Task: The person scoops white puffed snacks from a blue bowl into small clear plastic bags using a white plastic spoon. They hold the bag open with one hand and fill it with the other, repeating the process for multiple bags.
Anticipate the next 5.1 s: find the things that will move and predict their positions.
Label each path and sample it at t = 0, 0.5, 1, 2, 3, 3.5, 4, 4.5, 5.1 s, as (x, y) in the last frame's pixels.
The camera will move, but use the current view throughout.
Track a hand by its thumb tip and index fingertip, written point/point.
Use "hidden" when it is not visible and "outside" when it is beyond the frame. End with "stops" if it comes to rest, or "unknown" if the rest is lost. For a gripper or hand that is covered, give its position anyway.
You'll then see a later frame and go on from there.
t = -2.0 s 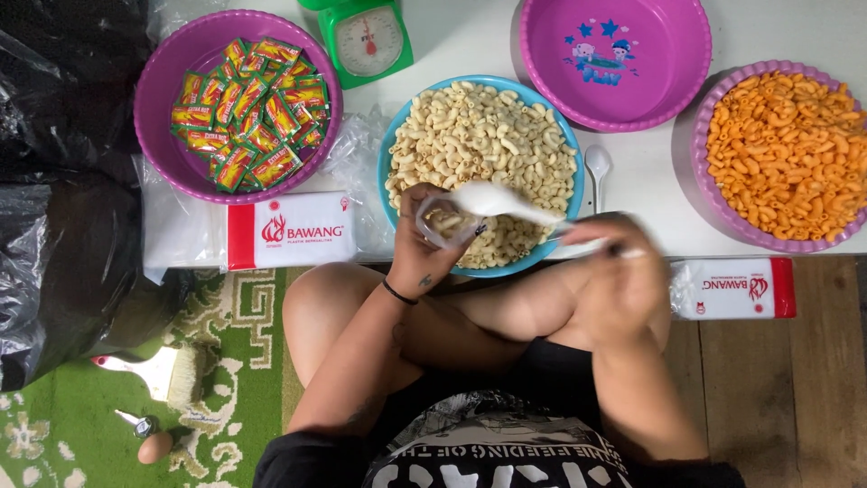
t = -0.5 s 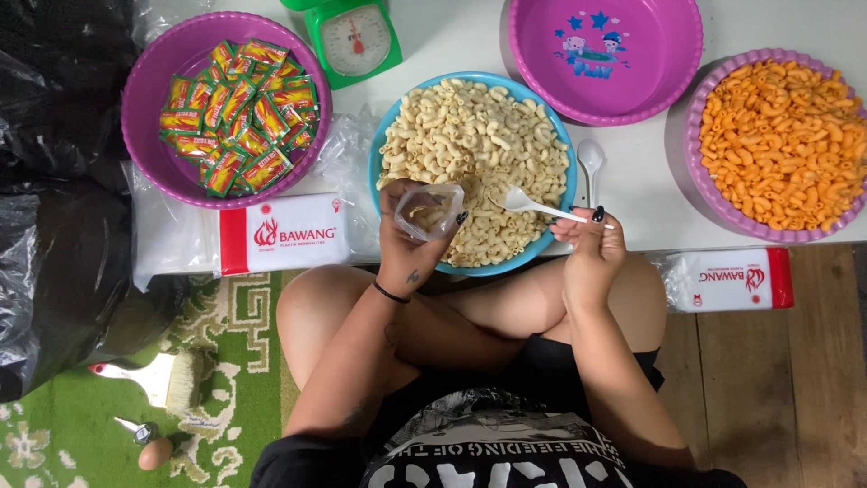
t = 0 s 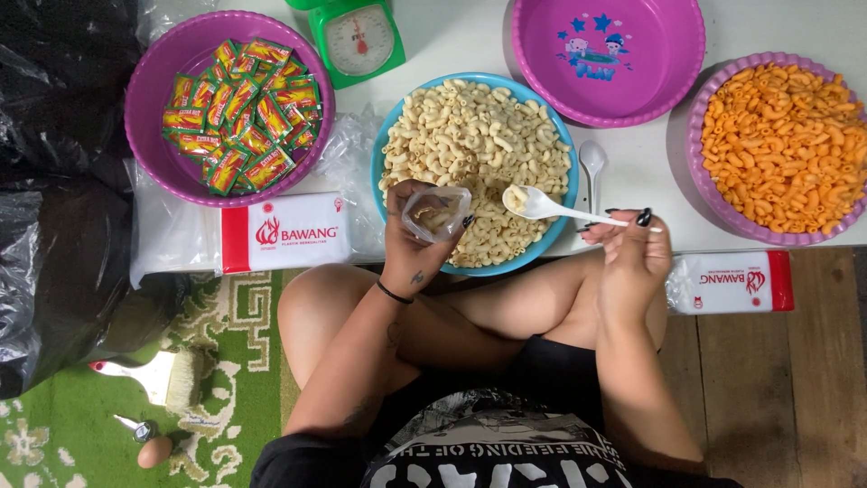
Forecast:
white plastic spoon: (569, 213) (519, 216) (517, 219) (526, 186) (548, 201) (561, 210) (578, 216) (566, 205) hidden
small clear plastic bag: (435, 214) (437, 220) (439, 221) (465, 201) (447, 215) (446, 209) (448, 206) (451, 207) (443, 205)
left hand: (454, 222)/(417, 191) (460, 223)/(423, 191) (459, 226)/(422, 191) (453, 213)/(420, 178) (430, 193)/(459, 210) (434, 185)/(458, 188) (418, 190)/(445, 191) (427, 195)/(432, 178) (418, 190)/(445, 185)
right hand: (645, 219)/(621, 218) (596, 212)/(566, 217) (571, 264)/(551, 243) (493, 193)/(499, 195) (471, 197)/(478, 179) (450, 220)/(454, 188) (484, 213)/(472, 195) (446, 231)/(456, 221) (476, 209)/(506, 180)

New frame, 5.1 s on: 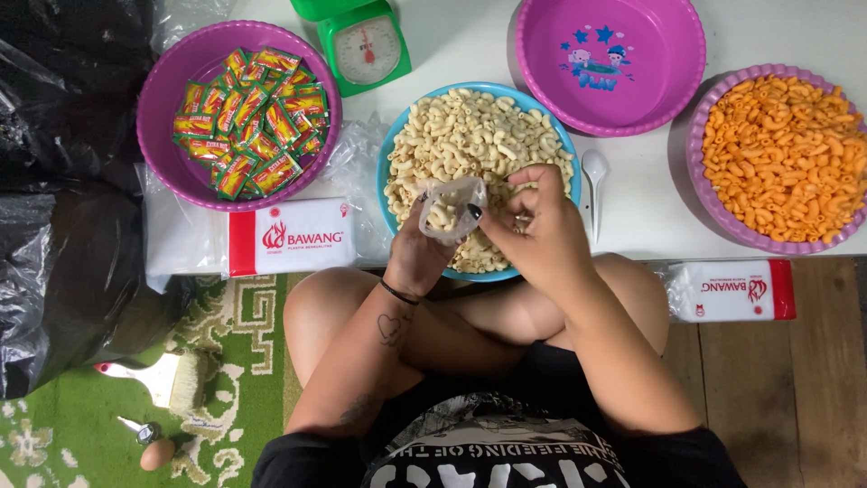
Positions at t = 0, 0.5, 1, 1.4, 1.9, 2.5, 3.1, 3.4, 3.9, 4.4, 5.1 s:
white plastic spoon: hidden hidden (562, 201) (571, 249) (562, 249) (542, 236) (541, 234) (559, 231) (496, 222) (474, 242) (471, 229)
left hand: (425, 195)/(451, 191) (436, 201)/(464, 204) (429, 187)/(458, 197) (415, 192)/(444, 204) (414, 191)/(442, 204) (410, 190)/(440, 205) (413, 190)/(442, 203) (414, 191)/(443, 202) (421, 192)/(451, 204) stops
right hand: (483, 214)/(514, 185) (495, 212)/(474, 200) (616, 157)/(570, 153) (647, 220)/(609, 239) (634, 233)/(599, 242) (614, 239)/(584, 242) (608, 243)/(578, 242) (638, 240)/(606, 238) (552, 241)/(520, 238) (508, 264)/(485, 252) (488, 252)/(475, 243)

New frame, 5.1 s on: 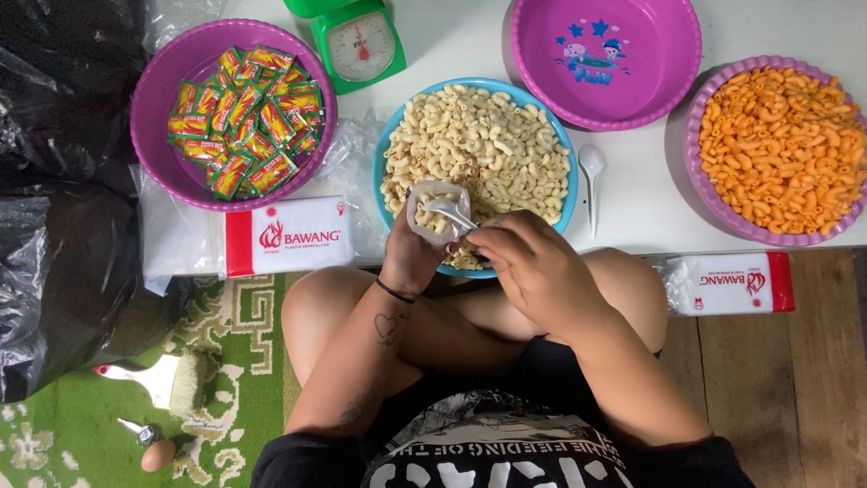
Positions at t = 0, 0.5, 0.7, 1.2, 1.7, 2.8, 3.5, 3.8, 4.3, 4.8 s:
white plastic spoon: (467, 224) (468, 235) (474, 234) (468, 208) (589, 188) (570, 215) (525, 201) (503, 209) (522, 206) (565, 205)
left hand: (414, 191)/(448, 197) (410, 192)/(445, 192) (413, 191)/(450, 192) (416, 188)/(453, 192) (412, 189)/(438, 182) (396, 187)/(437, 185) (399, 187)/(437, 183) (397, 186)/(436, 185) (397, 189)/(432, 186) (394, 189)/(429, 184)
right hand: (485, 246)/(472, 238) (496, 248)/(483, 244) (501, 241)/(493, 241) (481, 228)/(481, 224) (672, 195)/(640, 197) (631, 219)/(604, 221) (605, 195)/(575, 206) (554, 227)/(531, 223) (610, 244)/(563, 221) (616, 200)/(594, 209)

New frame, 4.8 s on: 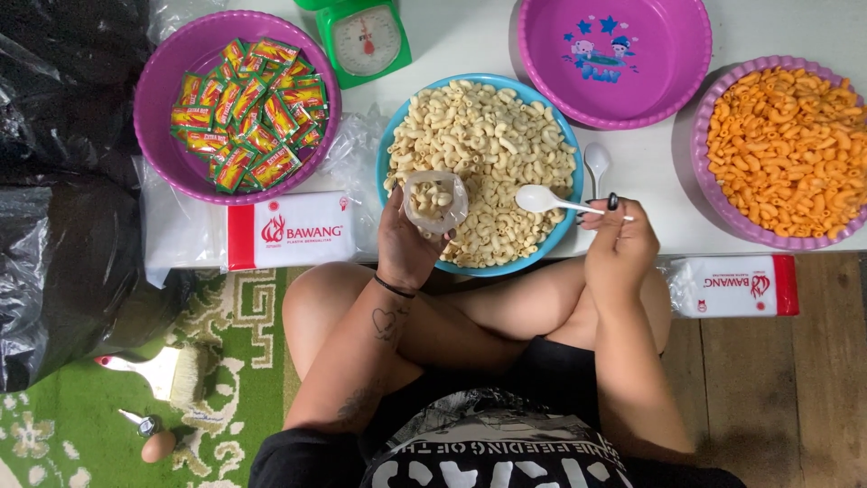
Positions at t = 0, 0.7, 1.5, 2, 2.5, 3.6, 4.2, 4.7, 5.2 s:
white plastic spoon: (569, 205) (555, 214) (532, 197) (480, 220) (592, 192) (578, 192) (566, 207) (586, 197) (497, 215)
right hand: (620, 201)/(598, 209) (614, 208)/(588, 214) (615, 188)/(582, 202) (522, 246)/(502, 234) (650, 196)/(624, 204) (638, 190)/(611, 196) (626, 199)/(600, 206) (660, 199)/(641, 202) (548, 232)/(527, 230)

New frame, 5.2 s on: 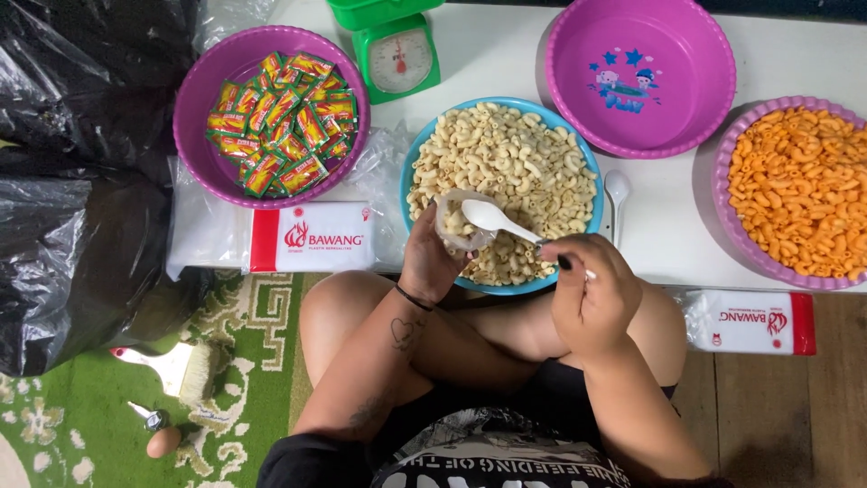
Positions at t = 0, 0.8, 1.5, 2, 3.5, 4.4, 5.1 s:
white plastic spoon: (519, 232) (495, 238) (492, 242) (603, 255) (586, 230) (594, 219) (565, 242)
small clear plastic bag: (462, 221) (465, 225) (465, 225) (444, 213) (458, 217) stops
right hand: (569, 251)/(547, 247) (545, 271)/(519, 254) (542, 258)/(513, 247) (667, 241)/(640, 254) (680, 228)/(645, 238) (669, 220)/(636, 229) (615, 240)/(595, 246)

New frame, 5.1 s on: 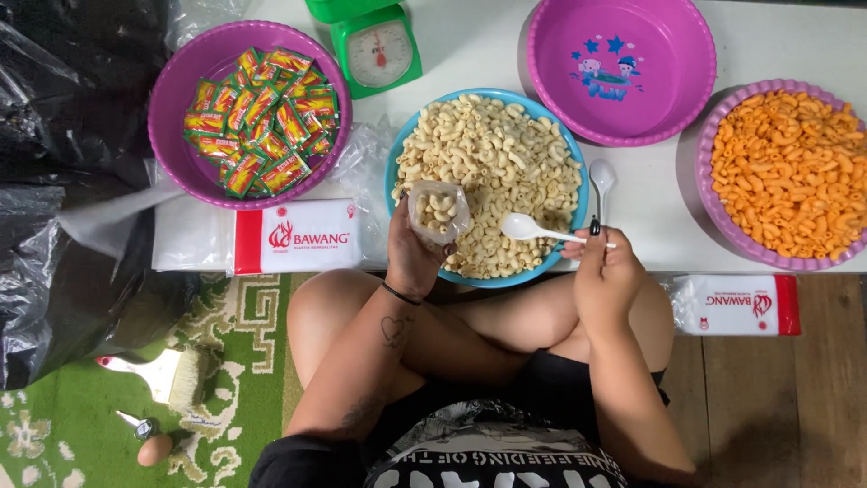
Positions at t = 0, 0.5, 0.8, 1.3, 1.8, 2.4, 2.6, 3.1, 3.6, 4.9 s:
white plastic spoon: (553, 235) (558, 228) (550, 225) (552, 223) (525, 220) (482, 238) (492, 237) (480, 229) (488, 228) (560, 200)
small clear plastic bag: (438, 211) (440, 210) (439, 211) (438, 212) (446, 216) (454, 219) (450, 218) (448, 220) (440, 212) (450, 209)
right hand: (601, 231)/(582, 237) (617, 229)/(594, 232) (604, 229)/(581, 232) (610, 229)/(587, 231) (597, 228)/(569, 230) (520, 257)/(497, 242) (539, 257)/(512, 243) (528, 257)/(499, 242) (543, 251)/(512, 240) (455, 240)/(458, 209)

